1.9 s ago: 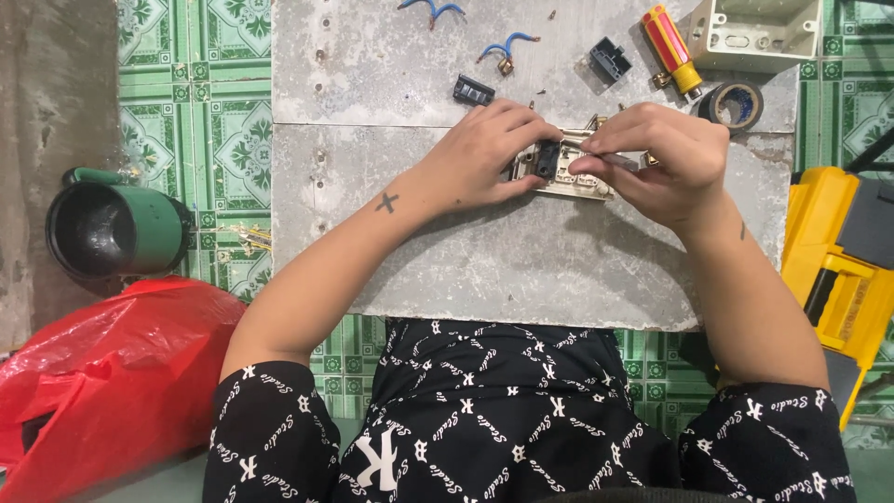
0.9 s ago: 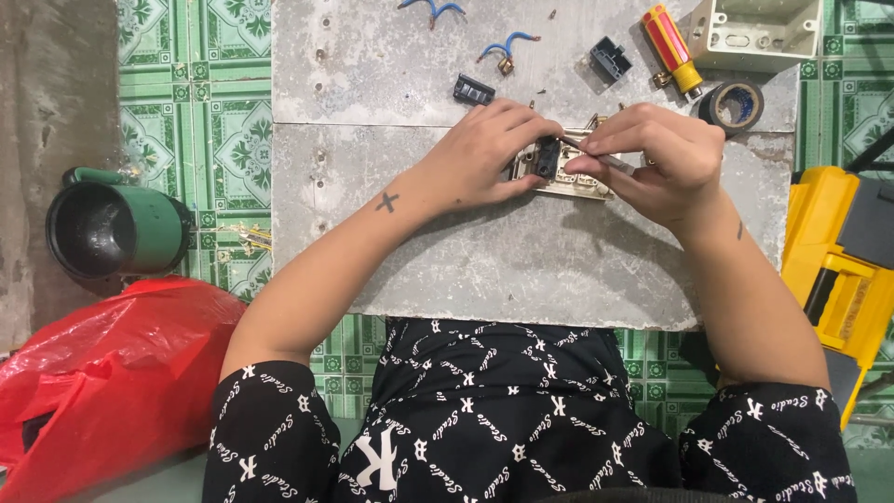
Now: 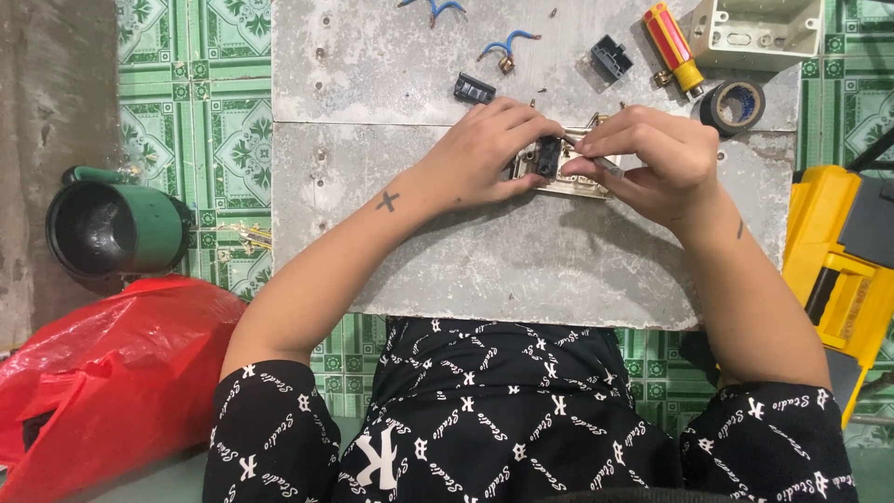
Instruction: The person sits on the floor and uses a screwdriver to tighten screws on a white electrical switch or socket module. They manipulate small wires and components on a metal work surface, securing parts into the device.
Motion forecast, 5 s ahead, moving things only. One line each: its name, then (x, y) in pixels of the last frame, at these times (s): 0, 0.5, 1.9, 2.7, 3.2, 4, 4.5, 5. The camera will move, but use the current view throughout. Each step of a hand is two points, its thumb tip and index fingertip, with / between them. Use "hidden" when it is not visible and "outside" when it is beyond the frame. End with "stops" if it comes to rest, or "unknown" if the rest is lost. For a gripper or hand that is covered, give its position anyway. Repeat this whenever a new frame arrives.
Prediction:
thin metal screwdriver: (606, 163) (613, 145) (616, 127) (611, 127) stops
right hand: (563, 148)/(583, 152) (572, 141)/(585, 141) (620, 119)/(597, 108) (591, 126)/(602, 121) (610, 128)/(592, 111) (593, 135)/(593, 122) (593, 135)/(587, 116) (581, 140)/(586, 119)

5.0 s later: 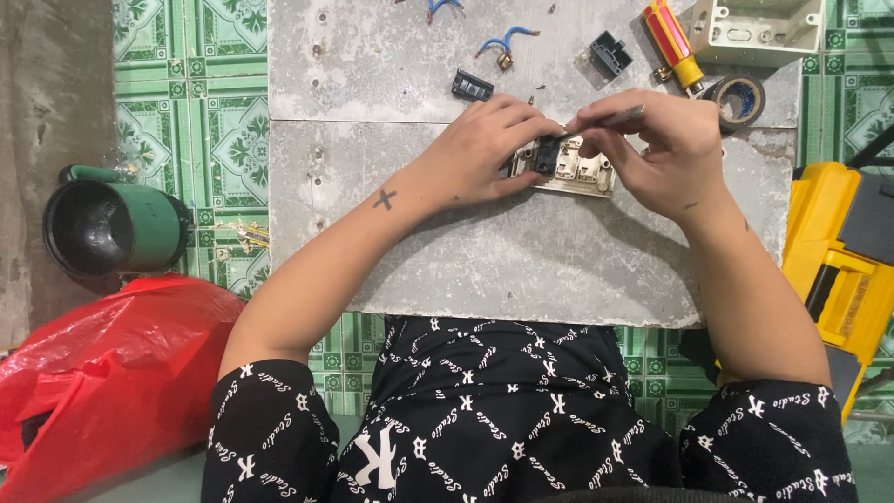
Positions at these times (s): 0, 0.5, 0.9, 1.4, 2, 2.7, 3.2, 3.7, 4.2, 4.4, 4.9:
right hand: (579, 137)/(584, 116) (571, 140)/(593, 121) (599, 130)/(582, 112) (580, 132)/(591, 115) (584, 136)/(580, 111) (596, 131)/(580, 105) (588, 125)/(590, 116) (575, 138)/(594, 121) (592, 129)/(582, 109) (581, 125)/(607, 112) (589, 119)/(611, 112)

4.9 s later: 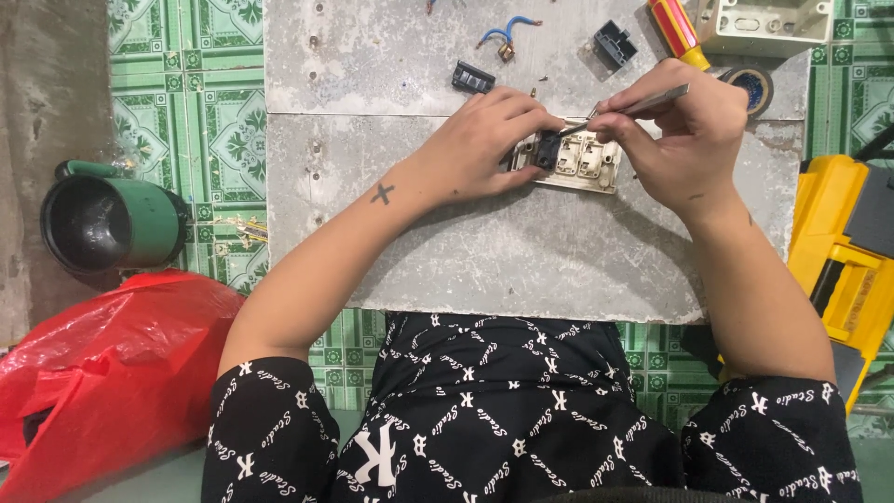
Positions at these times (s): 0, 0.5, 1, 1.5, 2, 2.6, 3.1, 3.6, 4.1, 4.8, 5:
thin metal screwdriver: (623, 112) (623, 110) (630, 107) (630, 106) (630, 105) (623, 111) (619, 114) (616, 113) (609, 119) (599, 127) (598, 131)
right hand: (592, 112)/(615, 105) (590, 111)/(610, 106) (598, 104)/(617, 98) (603, 105)/(627, 75) (600, 104)/(662, 58) (648, 97)/(656, 65) (641, 98)/(643, 55) (630, 94)/(623, 70) (635, 92)/(621, 76) (634, 104)/(626, 69) (624, 107)/(610, 91)

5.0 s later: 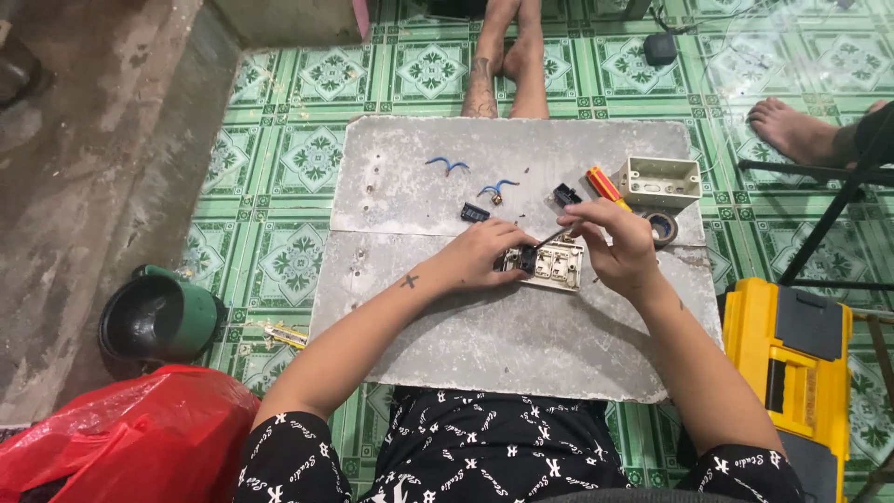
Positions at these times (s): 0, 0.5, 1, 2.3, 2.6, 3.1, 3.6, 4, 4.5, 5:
thin metal screwdriver: (562, 232) (562, 227) (562, 222) (561, 216) (561, 212) (563, 201) (564, 189) stops
left hand: (523, 277)/(532, 244) (524, 274)/(533, 241) (525, 270)/(534, 237) (523, 256)/(533, 222) (523, 249)/(533, 215) (525, 238)/(535, 203) (524, 229)/(534, 194) stops
right hand: (577, 217)/(566, 205) (586, 209)/(573, 187) (581, 208)/(567, 181) (579, 201)/(571, 175) (580, 196)/(573, 167) (580, 186)/(578, 154) (579, 176)/(578, 145) stops

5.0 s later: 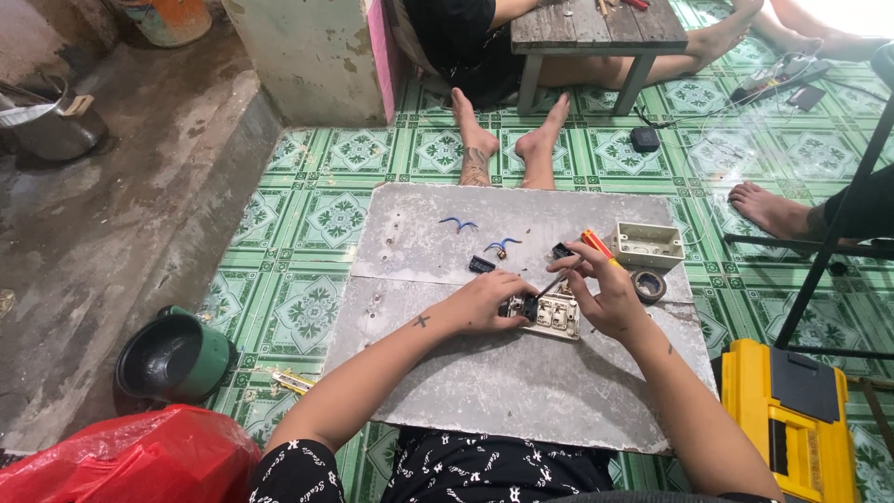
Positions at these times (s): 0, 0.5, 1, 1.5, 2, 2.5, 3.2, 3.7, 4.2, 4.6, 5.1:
right hand: (566, 272)/(564, 242) (565, 275)/(569, 237) (557, 279)/(550, 261) (556, 281)/(545, 259) (562, 275)/(547, 254) (552, 281)/(544, 265) (559, 274)/(542, 254) (553, 278)/(540, 268) (553, 275)/(541, 269) (552, 277)/(542, 274) (553, 277)/(541, 265)

